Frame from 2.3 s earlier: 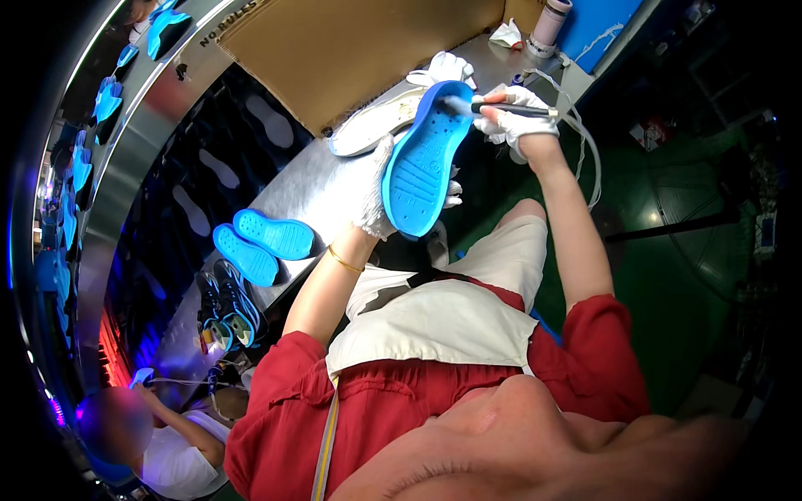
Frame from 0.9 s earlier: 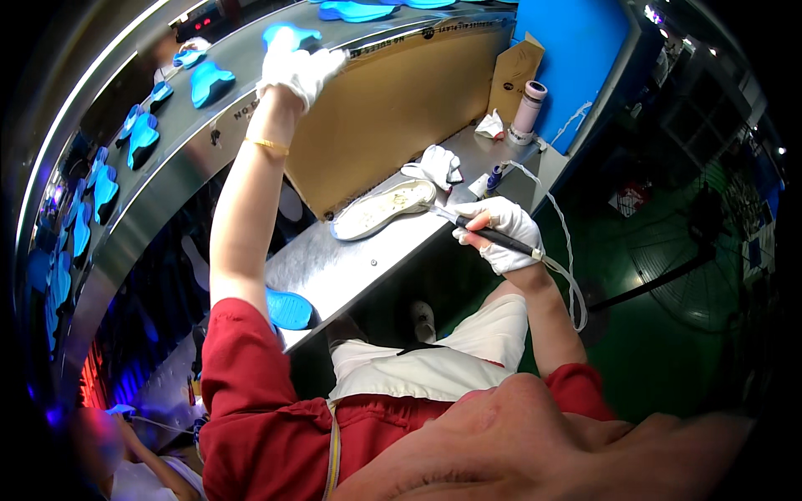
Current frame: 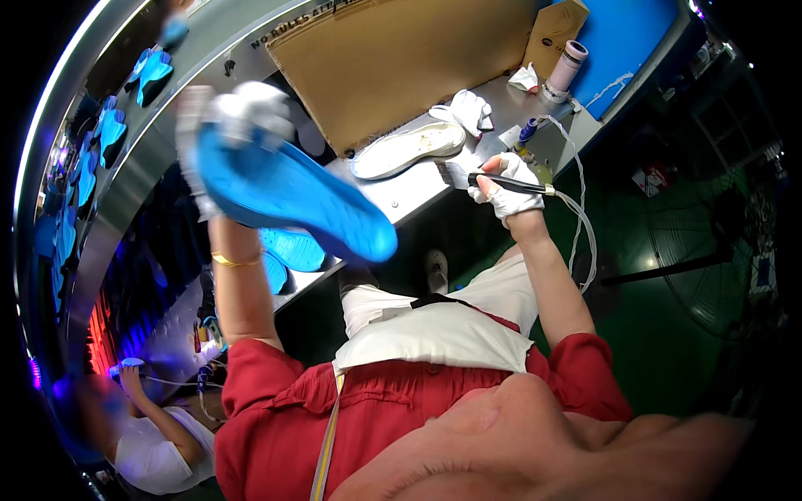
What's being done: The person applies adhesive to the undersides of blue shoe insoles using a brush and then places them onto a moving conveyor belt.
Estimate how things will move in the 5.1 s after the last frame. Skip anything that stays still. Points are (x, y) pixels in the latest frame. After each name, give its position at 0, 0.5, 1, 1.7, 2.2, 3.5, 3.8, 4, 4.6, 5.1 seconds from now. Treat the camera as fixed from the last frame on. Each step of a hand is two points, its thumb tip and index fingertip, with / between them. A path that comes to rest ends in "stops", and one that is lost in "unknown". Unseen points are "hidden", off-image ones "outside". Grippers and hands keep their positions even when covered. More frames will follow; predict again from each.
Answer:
black glue brush with hose: (499, 182) (469, 195) (443, 248) (468, 243) (447, 248) (469, 213) (473, 197) (482, 200) (471, 200) (457, 245)
blue shoe insole: (291, 194) (413, 249) (413, 241) (413, 221) (370, 177) (427, 183) (422, 181) (397, 156) (426, 225) (414, 210)
left hand: (202, 100)/(232, 142) (361, 198)/(424, 189) (365, 189)/(414, 186) (376, 204)/(433, 206) (329, 180)/(399, 148) (429, 148)/(433, 142) (421, 146)/(427, 147) (371, 135)/(395, 136) (395, 199)/(434, 194) (378, 185)/(427, 179)
right hand: (480, 180)/(488, 170) (447, 196)/(453, 187) (428, 234)/(434, 225) (450, 247)/(455, 241) (435, 243)/(437, 237) (455, 230)/(457, 224) (462, 213)/(464, 209) (471, 214)/(473, 208) (455, 198)/(459, 188) (435, 245)/(434, 231)

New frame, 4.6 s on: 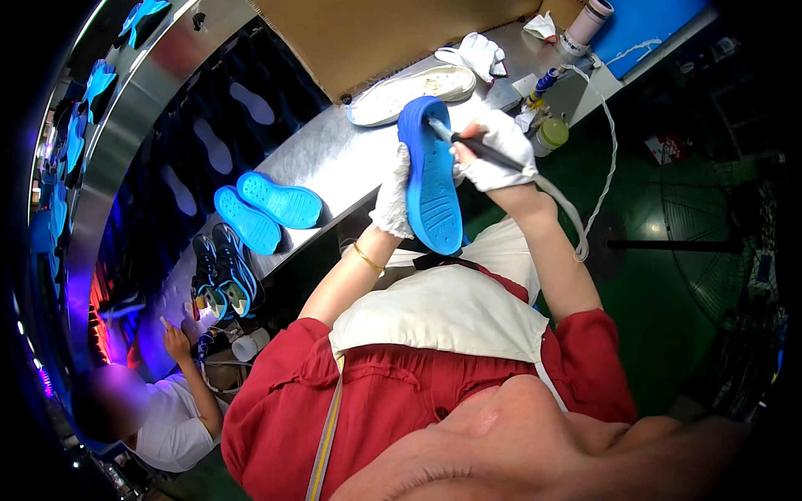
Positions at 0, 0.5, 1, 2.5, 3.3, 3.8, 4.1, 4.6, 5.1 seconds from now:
black glue brush with hose: (482, 150) (464, 200) (458, 208) (473, 213) (475, 185) (501, 167) (540, 103) (474, 177) (506, 154)
blue shoe insole: (430, 175) (417, 159) (404, 141) (404, 95) (456, 135) (458, 144) (442, 142) (408, 123) outside
left hand: (395, 145)/(440, 141) (376, 130)/(431, 124) (357, 114)/(414, 104) (349, 93)/(417, 84) (435, 101)/(452, 102) (435, 112)/(456, 108) (403, 108)/(462, 133) (367, 116)/(411, 108) outside
right hand: (463, 147)/(470, 137) (440, 199)/(440, 183) (441, 207)/(441, 192) (452, 220)/(455, 211) (456, 199)/(458, 194) (484, 183)/(483, 171) (520, 101)/(522, 94) (462, 179)/(454, 177) (478, 156)/(490, 149)

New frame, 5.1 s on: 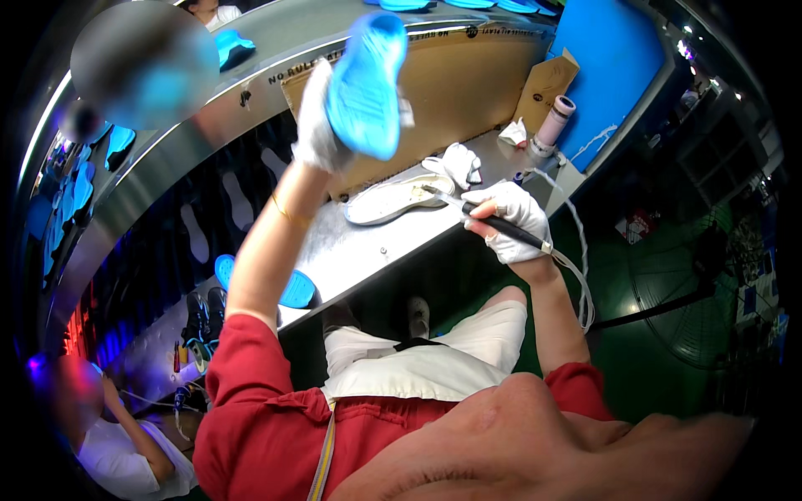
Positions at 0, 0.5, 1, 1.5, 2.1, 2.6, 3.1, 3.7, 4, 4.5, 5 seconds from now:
black glue brush with hose: (491, 220) (509, 231) (495, 230) (496, 245) (460, 268) (449, 315) (466, 293) (471, 273) (468, 268) (467, 270) (469, 259)
blue shoe insole: (368, 85) (329, 12) hidden hidden hidden hidden hidden hidden hidden hidden hidden
blue shoe insole: (232, 48) (232, 48) (300, 167) (396, 309) (424, 285) (413, 297) (415, 257) (378, 223) (389, 219) (426, 229) (421, 239)
left hand: (322, 63)/(388, 66) (301, 28)/(302, 2) (192, 99)/(175, 69) (354, 250)/(411, 252) (374, 243)/(410, 234) (373, 244)/(427, 251) (365, 243)/(435, 234) (317, 230)/(398, 192) (323, 222)/(414, 191) (399, 197)/(434, 203) (423, 195)/(430, 203)
right hand: (471, 224)/(479, 216) (490, 233)/(495, 226) (475, 231)/(479, 216) (480, 248)/(490, 239) (436, 270)/(443, 256) (430, 316)/(438, 303) (446, 292)/(454, 289) (455, 267)/(455, 268) (456, 270)/(460, 262) (451, 284)/(455, 277) (452, 277)/(455, 269)

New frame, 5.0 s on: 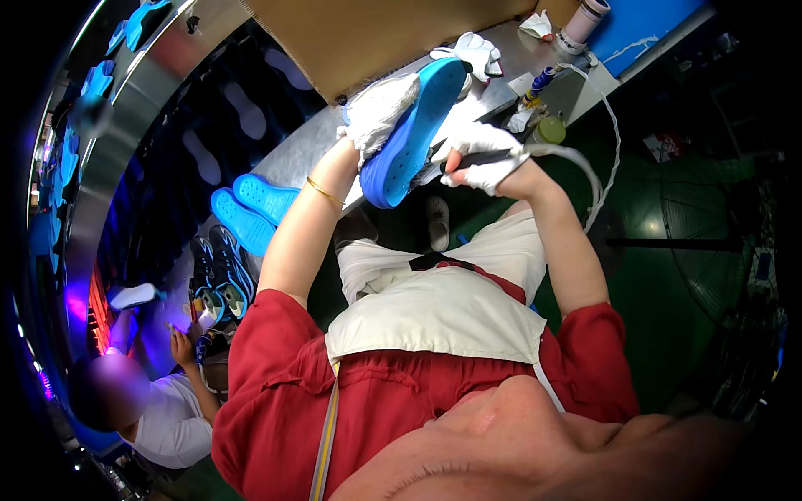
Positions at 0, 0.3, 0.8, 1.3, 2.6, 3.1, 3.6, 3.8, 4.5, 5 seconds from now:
black glue brush with hose: (474, 158) (481, 150) (491, 149) (480, 165) (477, 185) (449, 203) (459, 210) (444, 201) (449, 184) (470, 163)
blue shoe insole: (414, 133) (400, 117) (409, 161) (422, 156) (402, 104) (389, 104) (380, 101) (401, 105) (433, 146) (435, 148)
left hand: (415, 81)/(425, 89) (387, 70)/(417, 97) (381, 134)/(419, 124) (378, 124)/(436, 121) (331, 123)/(400, 94) (325, 113)/(402, 87) (312, 103)/(393, 85) (332, 94)/(405, 90) (404, 103)/(423, 104) (395, 110)/(427, 113)
right hand: (452, 179)/(456, 170) (462, 168)/(468, 162) (470, 148)/(478, 138) (450, 159)/(459, 143) (450, 187)/(456, 178) (430, 204)/(434, 194) (440, 211)/(442, 206) (423, 199)/(428, 198) (434, 203)/(434, 197) (451, 175)/(450, 162)

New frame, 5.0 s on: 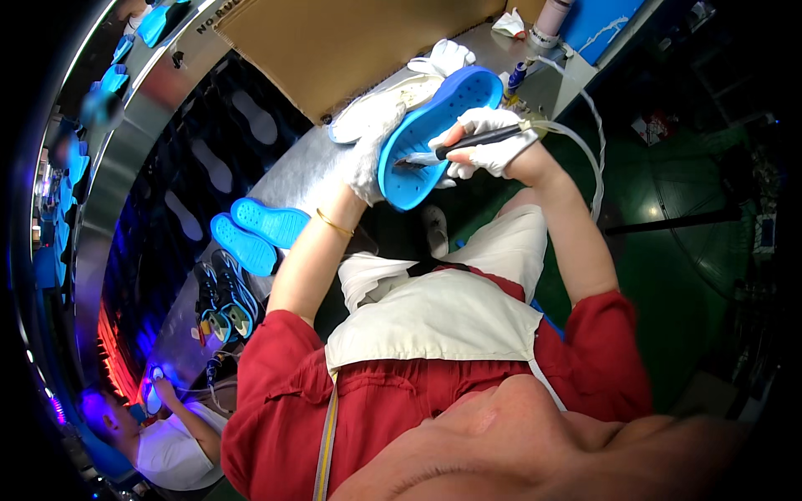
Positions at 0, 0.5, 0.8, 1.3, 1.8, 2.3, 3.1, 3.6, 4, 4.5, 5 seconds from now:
black glue brush with hose: (469, 143) (460, 167) (459, 168) (490, 120) (490, 136) (454, 138) (422, 166) (388, 200) (405, 241) (425, 202) (413, 204)
blue shoe insole: (435, 134) (399, 132) (384, 126) (307, 21) outside outside hidden hidden hidden hidden hidden
blue shoe insole: (159, 23) (159, 23) (159, 23) (159, 23) (159, 23) (106, 65) (364, 221) (367, 214) (369, 229) (367, 179) (316, 148)
left hand: (395, 107)/(425, 111) (360, 121)/(403, 107) (346, 123)/(382, 108) (246, 30)/(336, 7) outside unknown
right hand: (454, 156)/(450, 145) (442, 178)/(443, 169) (449, 171)/(448, 166) (462, 128)/(469, 119) (461, 144)/(469, 132) (427, 144)/(434, 127) (393, 166)/(399, 159) (374, 197)/(371, 180) (387, 243)/(389, 234) (410, 202)/(413, 193) (391, 211)/(393, 203)

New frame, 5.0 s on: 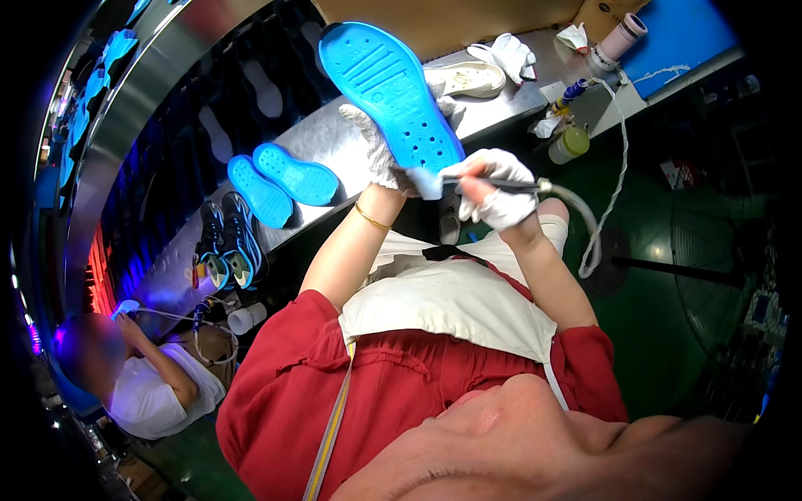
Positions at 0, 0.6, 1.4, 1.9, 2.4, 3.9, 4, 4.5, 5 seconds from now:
black glue brush with hose: (486, 183) (487, 174) (503, 158) (532, 139) (511, 141) (509, 167) (510, 166) (488, 184) (505, 173)
blue shoe insole: (393, 103) (429, 90) (447, 112) (400, 71) (454, 163) (441, 84) (444, 83) (438, 76) (436, 69)
left hand: (377, 104)/(424, 83) (376, 102)/(458, 79) (456, 75)/(459, 82) (319, 42)/(387, 31) (423, 127)/(467, 130) (384, 99)/(448, 84) (382, 98)/(448, 81) (378, 81)/(444, 73) (376, 60)/(451, 59)
right hand: (463, 184)/(466, 177) (467, 180)/(472, 173) (482, 170)/(486, 166) (513, 146)/(521, 139) (485, 136)/(499, 123) (480, 168)/(483, 158) (482, 167)/(485, 158) (468, 185)/(472, 173) (485, 179)/(488, 168)

